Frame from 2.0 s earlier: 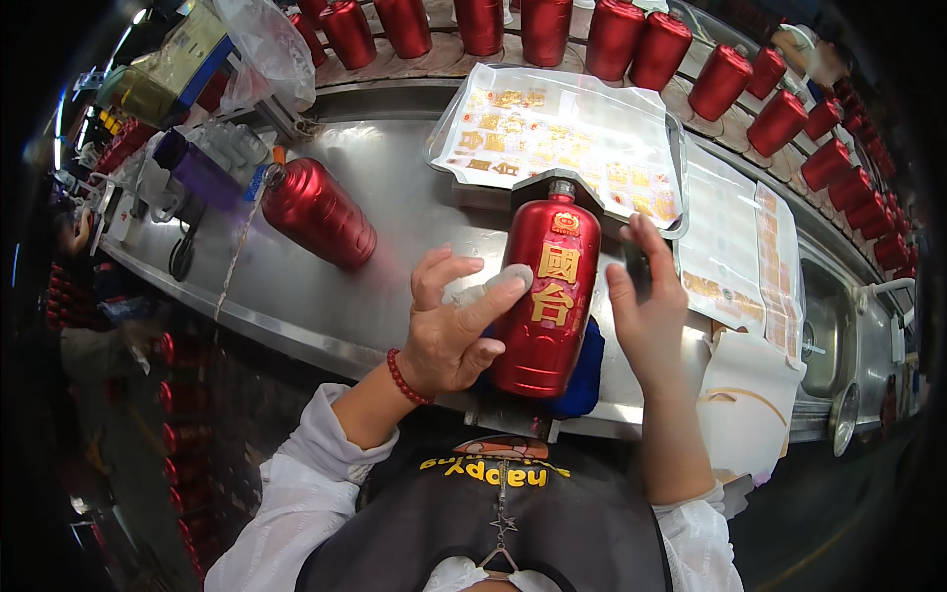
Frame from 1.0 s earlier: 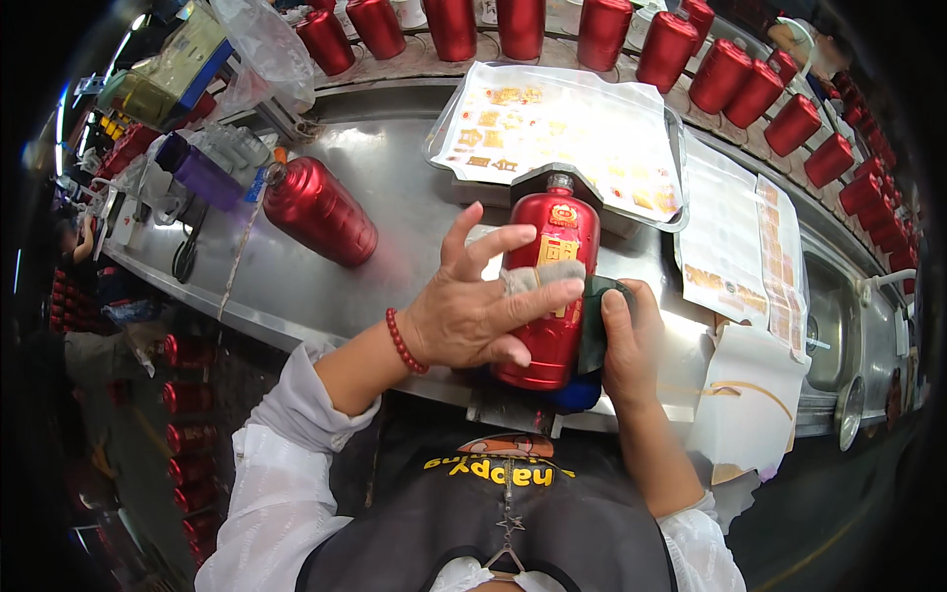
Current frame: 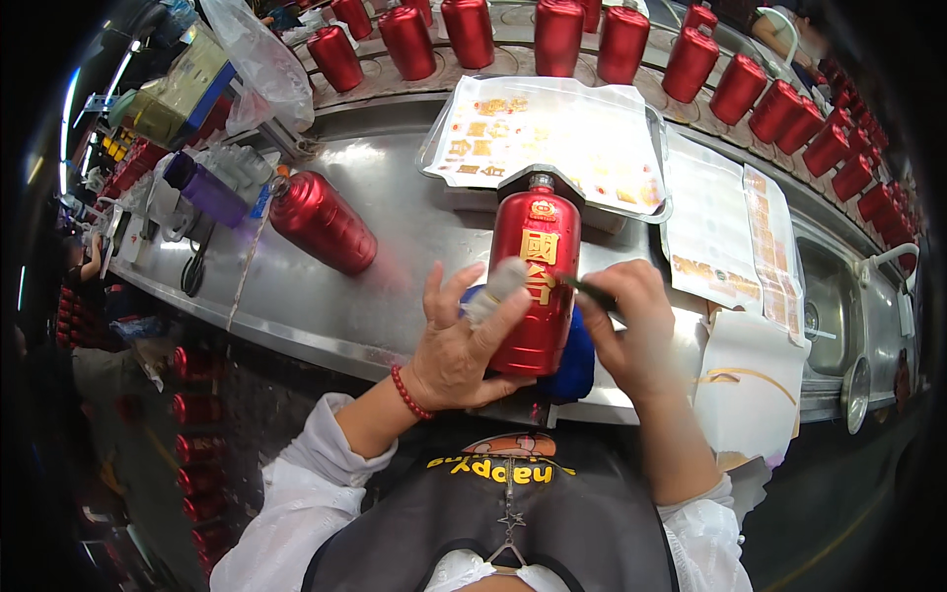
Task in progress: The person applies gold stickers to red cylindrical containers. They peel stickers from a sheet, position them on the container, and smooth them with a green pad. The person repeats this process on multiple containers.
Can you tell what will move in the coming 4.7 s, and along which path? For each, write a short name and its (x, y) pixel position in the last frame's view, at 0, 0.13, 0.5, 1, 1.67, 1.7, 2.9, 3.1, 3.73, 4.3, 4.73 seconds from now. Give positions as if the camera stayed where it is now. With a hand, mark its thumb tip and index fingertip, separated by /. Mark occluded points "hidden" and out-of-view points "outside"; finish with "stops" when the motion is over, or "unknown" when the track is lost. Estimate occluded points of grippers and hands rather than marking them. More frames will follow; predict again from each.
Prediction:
dark green smoothing pad: (589, 292) (550, 311) (557, 336) (587, 289) (596, 308) (597, 309) hidden hidden hidden hidden hidden
gold sticker strip with green emblem: (715, 275) (715, 275) (715, 275) (715, 275) (715, 275) (715, 275) (715, 275) (715, 275) (715, 279) (711, 257) (717, 210)
left hand: (535, 378)/(527, 292) (532, 368)/(492, 268) (534, 371)/(490, 271) (533, 374)/(487, 270) (543, 333)/(569, 270) (542, 338)/(569, 275) (504, 259)/(526, 212) (476, 280)/(495, 225) (474, 291)/(494, 234) (462, 299)/(481, 239) (465, 306)/(484, 252)
right hand: (573, 301)/(586, 285) (546, 310)/(546, 285) (551, 344)/(542, 325) (582, 266)/(590, 263) (596, 282)/(596, 285) (596, 285)/(597, 288) (764, 289)/(753, 278) (755, 295)/(744, 289) (748, 246)/(734, 239) (749, 256)/(730, 240) (733, 185)/(743, 169)

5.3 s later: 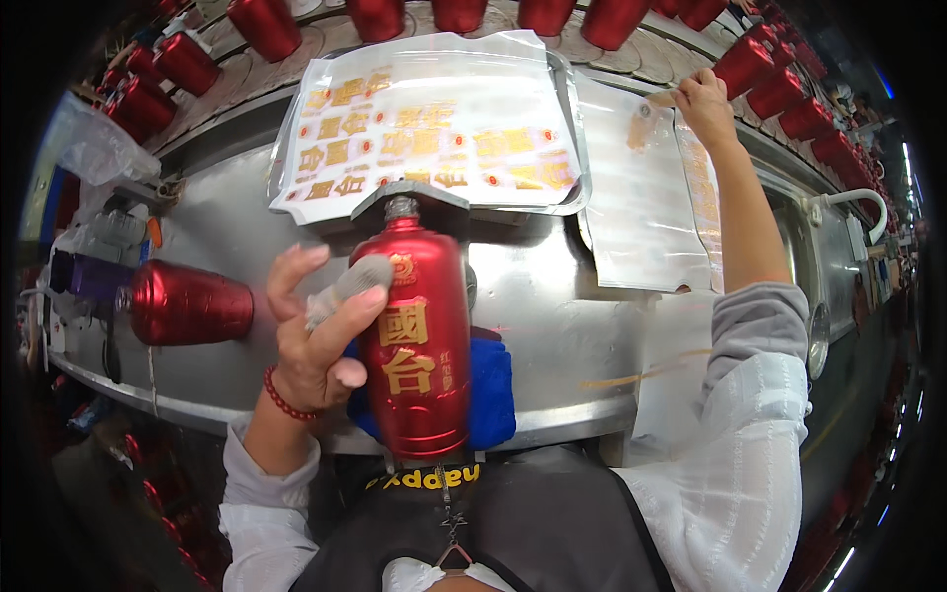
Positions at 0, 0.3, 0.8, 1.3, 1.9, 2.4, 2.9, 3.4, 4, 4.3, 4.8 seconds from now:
dark green smoothing pad: hidden hidden hidden hidden hidden hidden hidden (513, 377) (505, 420) (498, 413) (502, 406)
gold sticker strip with green emblem: (645, 114) (668, 157) outside (420, 432) (424, 412) (426, 410) (422, 412) (427, 407) (435, 394) (390, 431) (388, 439)
left hand: (368, 384)/(385, 297) (448, 442)/(475, 369) (398, 447)/(392, 340) (386, 403)/(380, 405) (386, 388)/(380, 391) (388, 388)/(379, 393) (387, 394)/(361, 328) (414, 416)/(366, 313) (432, 420)/(364, 339) (430, 424)/(452, 411) (433, 418)/(401, 380)
right hand: (674, 92)/(679, 89) (693, 123)/(704, 126) (586, 432)/(667, 407) (528, 383)/(554, 384) (532, 362)/(546, 372) (513, 360)/(531, 366) (478, 383)/(501, 353) (462, 404)/(495, 359) (500, 394)/(510, 372) (497, 393)/(505, 370) (506, 385)/(506, 362)

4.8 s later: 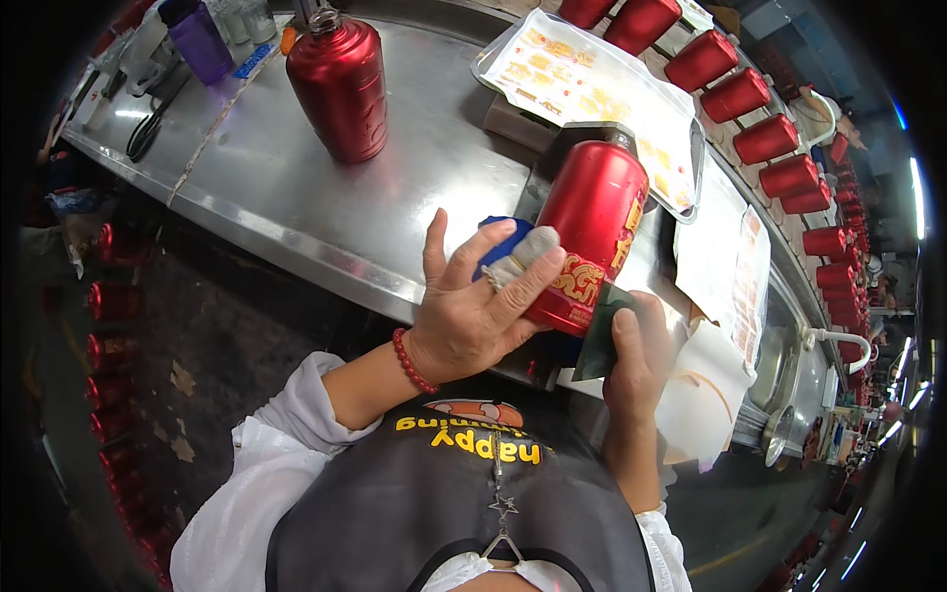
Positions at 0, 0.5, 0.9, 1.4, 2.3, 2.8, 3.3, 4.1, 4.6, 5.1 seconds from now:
red bottle with gold characters: (587, 234) (582, 228) (595, 230) (594, 235) (601, 236) (596, 235) (594, 237) (611, 237) (594, 236) (597, 216)
dark green smoothing pad: (604, 330) (602, 330) (613, 328) (606, 304) (631, 306) (601, 312) (613, 303) (618, 301) (655, 278) hidden
gold sticker strip with green emblem: (580, 284) (572, 273) (580, 284) (559, 278) (560, 278) (552, 275) (542, 269) (568, 281) (594, 280) (597, 250)
left hand: (546, 316)/(565, 258) (541, 325)/(541, 246) (551, 322)/(578, 239) (549, 326)/(548, 218) (546, 332)/(540, 214) (543, 326)/(524, 206) (536, 317)/(531, 204) (551, 282)/(590, 215) (571, 262)/(591, 162) (576, 299)/(571, 191)
right hand: (625, 309)/(619, 297) (625, 306)/(622, 296) (631, 315)/(639, 283) (597, 341)/(592, 288) (638, 286)/(642, 273) (615, 292)/(617, 284) (602, 318)/(615, 293) (626, 281)/(627, 275) (663, 264)/(658, 247) (634, 290)/(639, 265)

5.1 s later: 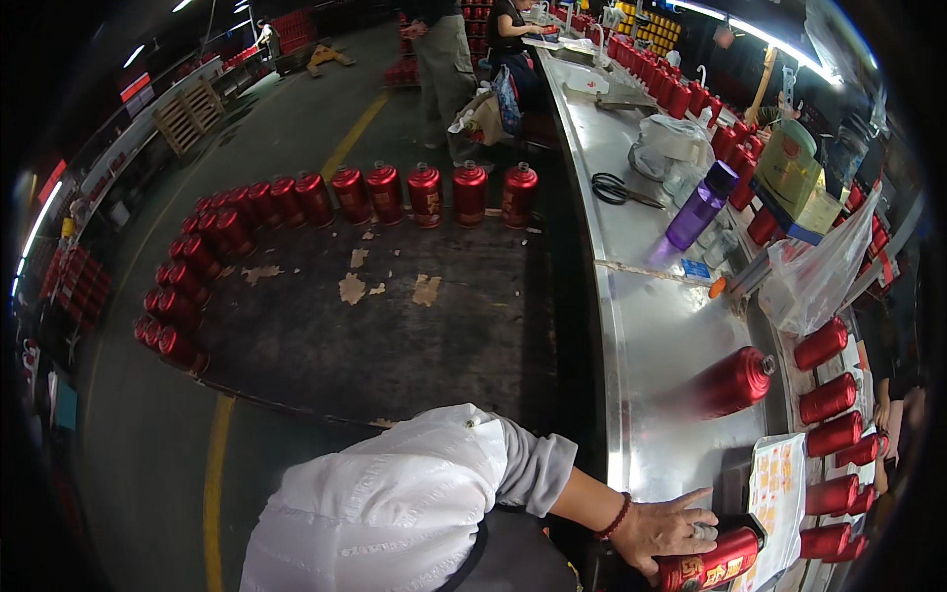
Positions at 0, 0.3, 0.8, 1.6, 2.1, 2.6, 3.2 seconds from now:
gold sticker strip with green emblem: (685, 574) (687, 568) (690, 569) (690, 574) (690, 576) (685, 585) (668, 583)

